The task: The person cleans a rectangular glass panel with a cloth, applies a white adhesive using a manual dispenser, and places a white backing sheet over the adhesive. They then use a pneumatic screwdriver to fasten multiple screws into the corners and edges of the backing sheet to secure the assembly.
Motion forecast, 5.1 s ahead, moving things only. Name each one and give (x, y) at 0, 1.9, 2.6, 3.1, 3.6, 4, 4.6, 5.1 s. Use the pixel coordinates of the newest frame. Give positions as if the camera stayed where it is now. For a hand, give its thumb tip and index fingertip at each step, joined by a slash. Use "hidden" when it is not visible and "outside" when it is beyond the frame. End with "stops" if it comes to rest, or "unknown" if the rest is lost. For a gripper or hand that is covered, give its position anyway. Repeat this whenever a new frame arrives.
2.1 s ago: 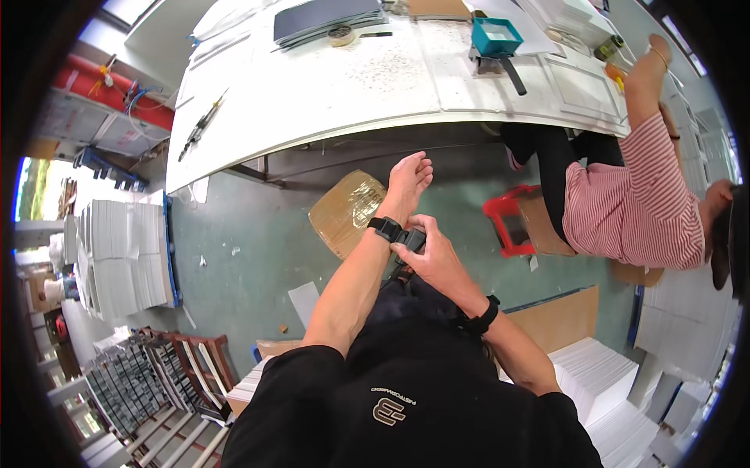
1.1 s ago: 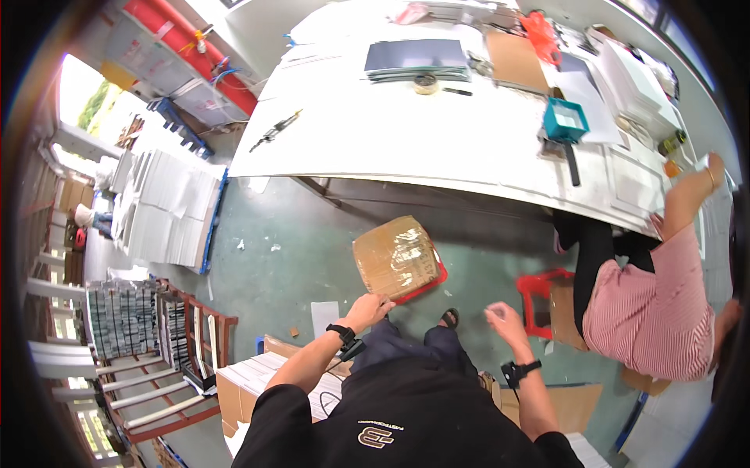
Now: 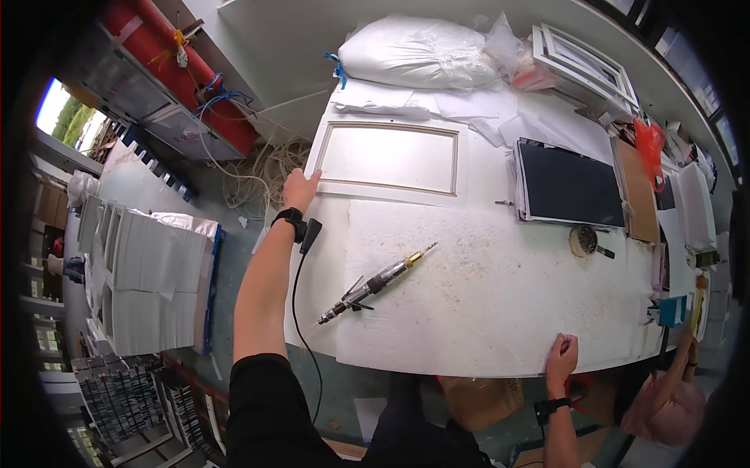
white rectangular wooden frame: (389, 160) (519, 320) stops
dark-backed mirror glass panel: (570, 184) (570, 184) (571, 188) (573, 188) (592, 178) (604, 210) (538, 349) (547, 353)
left hand: (322, 173)/(304, 175) (451, 329)/(430, 304) (529, 227)/(523, 199) (531, 233)/(526, 201) (531, 223)/(521, 195) (529, 205)/(527, 207) (478, 358)/(473, 357) (479, 365)/(479, 370)
right hand: (561, 336)/(562, 344) (572, 334)/(581, 327) (616, 220)/(615, 219) (618, 214)/(617, 222) (645, 189)/(638, 193) (660, 254)/(652, 252) (591, 347)/(581, 346) (597, 356)/(588, 352)

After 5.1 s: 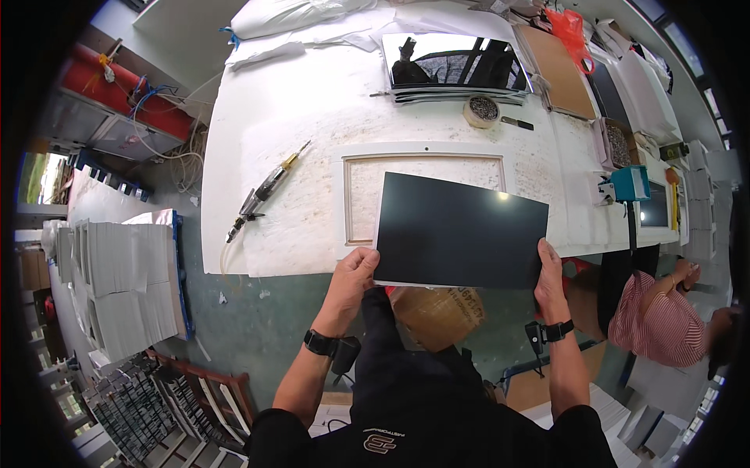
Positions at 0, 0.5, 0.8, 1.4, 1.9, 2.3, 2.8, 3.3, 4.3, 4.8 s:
dark-backed mirror glass panel: (461, 232) (461, 193) (449, 170) (441, 207) (429, 202) (429, 194) (420, 198) stops
thin white protective sheet: (393, 283) (388, 251) (384, 231) (475, 292) (480, 281) (482, 273) (493, 278) (499, 281) (520, 294) (488, 179)
left hand: (374, 251)/(379, 259) (345, 224)/(364, 224) (324, 214)/(340, 207) (456, 301)/(462, 294) (460, 291)/(466, 284) (461, 281)/(466, 274) (480, 292)/(489, 291) (508, 316)/(512, 314) (441, 252)/(434, 221) (436, 222)/(428, 195)
right hand: (543, 239)/(532, 237) (538, 230)/(521, 216) (541, 218)/(525, 203) (527, 215)/(515, 212) (512, 193)/(502, 194) (510, 182)/(501, 184) (496, 180)/(504, 192) (503, 263)/(501, 271) (522, 306)/(513, 311) (506, 208)/(513, 201)

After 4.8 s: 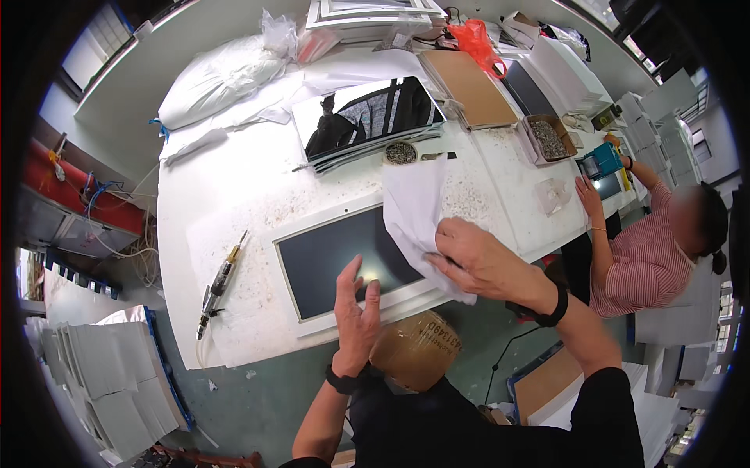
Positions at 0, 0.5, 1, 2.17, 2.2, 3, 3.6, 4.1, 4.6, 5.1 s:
dark-backed mirror glass panel: (357, 257) (357, 257) (361, 257) (376, 241) stops
thin white protective sheet: (422, 222) (369, 74) (387, 68) stops
teal glue roller dispenser: (601, 161) (601, 161) (601, 161) (601, 161) (601, 161) (601, 161) (584, 184) (572, 178) (570, 182) (559, 163)
left hand: (375, 284)/(362, 260) (303, 304)/(282, 280) (312, 303)/(294, 274) (326, 261)/(309, 231) (325, 260)/(307, 231) (369, 286)/(373, 259) (461, 283)/(473, 268) (513, 280)/(523, 256) (541, 210)/(532, 178) (532, 249)/(530, 222)
right hand: (435, 257)/(440, 248) (403, 103)/(401, 76) (416, 241)/(420, 210) (431, 253)/(433, 216) (435, 258)/(437, 221) (519, 265)/(526, 248) (585, 208)/(597, 211) (573, 204)/(579, 209) (571, 208)/(575, 213) (561, 194)/(562, 191)

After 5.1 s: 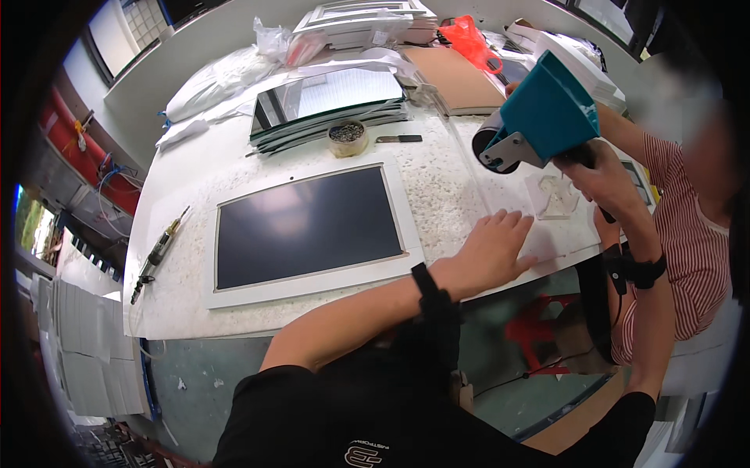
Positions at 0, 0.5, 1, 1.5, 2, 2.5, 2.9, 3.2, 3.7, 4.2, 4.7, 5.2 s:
teal glue roller dispenser: (546, 115) (419, 140) (406, 143) (371, 152) (262, 174) (207, 167) (393, 169) (414, 175) (411, 187) (323, 206) (203, 231) (292, 188)
left hand: (527, 258)/(523, 217) (218, 294)/(213, 275) (220, 295)/(215, 274) (222, 295)/(221, 273) (229, 295)/(225, 273) (228, 294)/(227, 273) (220, 292)/(223, 272) (222, 290)/(224, 272) (220, 291)/(221, 279) (205, 294)/(200, 276) (217, 294)/(202, 274) (214, 296)/(198, 271)
right hand: (557, 157)/(561, 160) (448, 168)/(457, 152) (432, 164)/(446, 149) (404, 167)/(405, 155) (292, 187)/(296, 174) (234, 184)/(243, 171) (426, 177)/(434, 161) (445, 193)/(449, 174) (447, 196)/(449, 182) (368, 215)/(365, 206) (244, 245)/(249, 230) (331, 214)/(337, 197)

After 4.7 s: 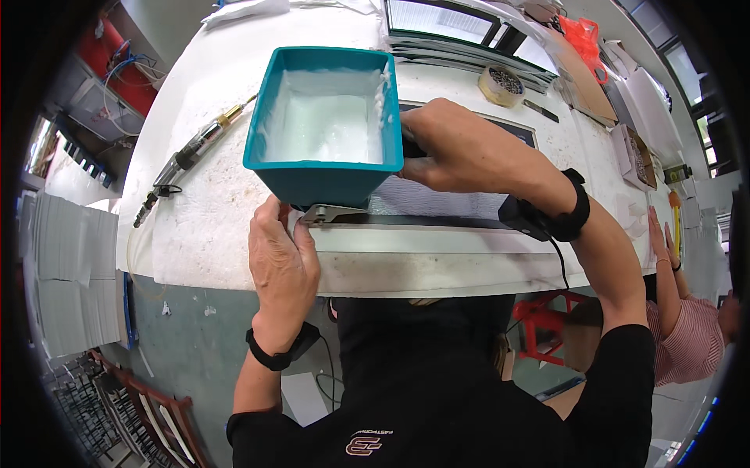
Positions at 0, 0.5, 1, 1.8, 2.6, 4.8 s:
teal glue roller dispenser: (327, 129) (481, 120) (669, 141) (670, 204) (657, 200) hidden
left hand: (296, 225)/(283, 194) (288, 227)/(275, 187) (268, 225)/(260, 188) (269, 214)/(259, 198) (268, 215)/(257, 195) (170, 256)/(154, 259)
right hand: (396, 169)/(401, 149) (511, 169)/(513, 151) (657, 181)/(658, 182) (659, 228)/(661, 228) (645, 223)/(649, 222) unknown

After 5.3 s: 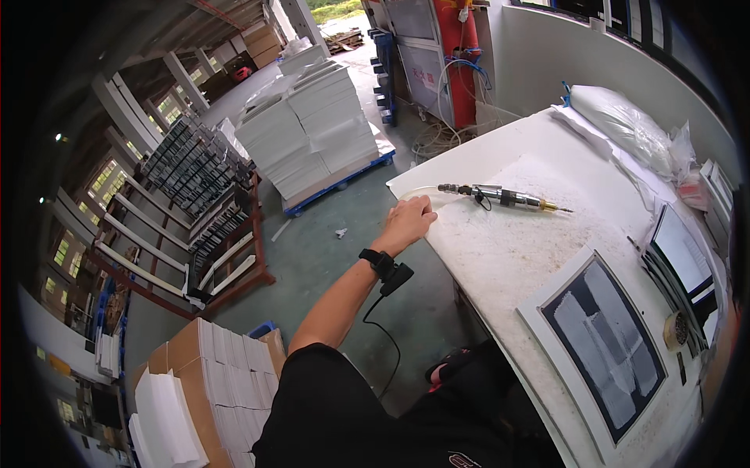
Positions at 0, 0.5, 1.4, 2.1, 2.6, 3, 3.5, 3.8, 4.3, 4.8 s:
white backing board: hidden hidden (527, 395) (569, 419) (631, 386) (617, 361) (613, 352) stops
left hand: (433, 216)/(423, 216) (418, 234)/(428, 215) (427, 272)/(444, 275) (537, 299)/(549, 320) (518, 270)/(512, 272) (512, 286)/(515, 287) (504, 293)/(524, 287) (503, 294)/(524, 290) (504, 296)/(522, 293) (503, 307)/(530, 302)

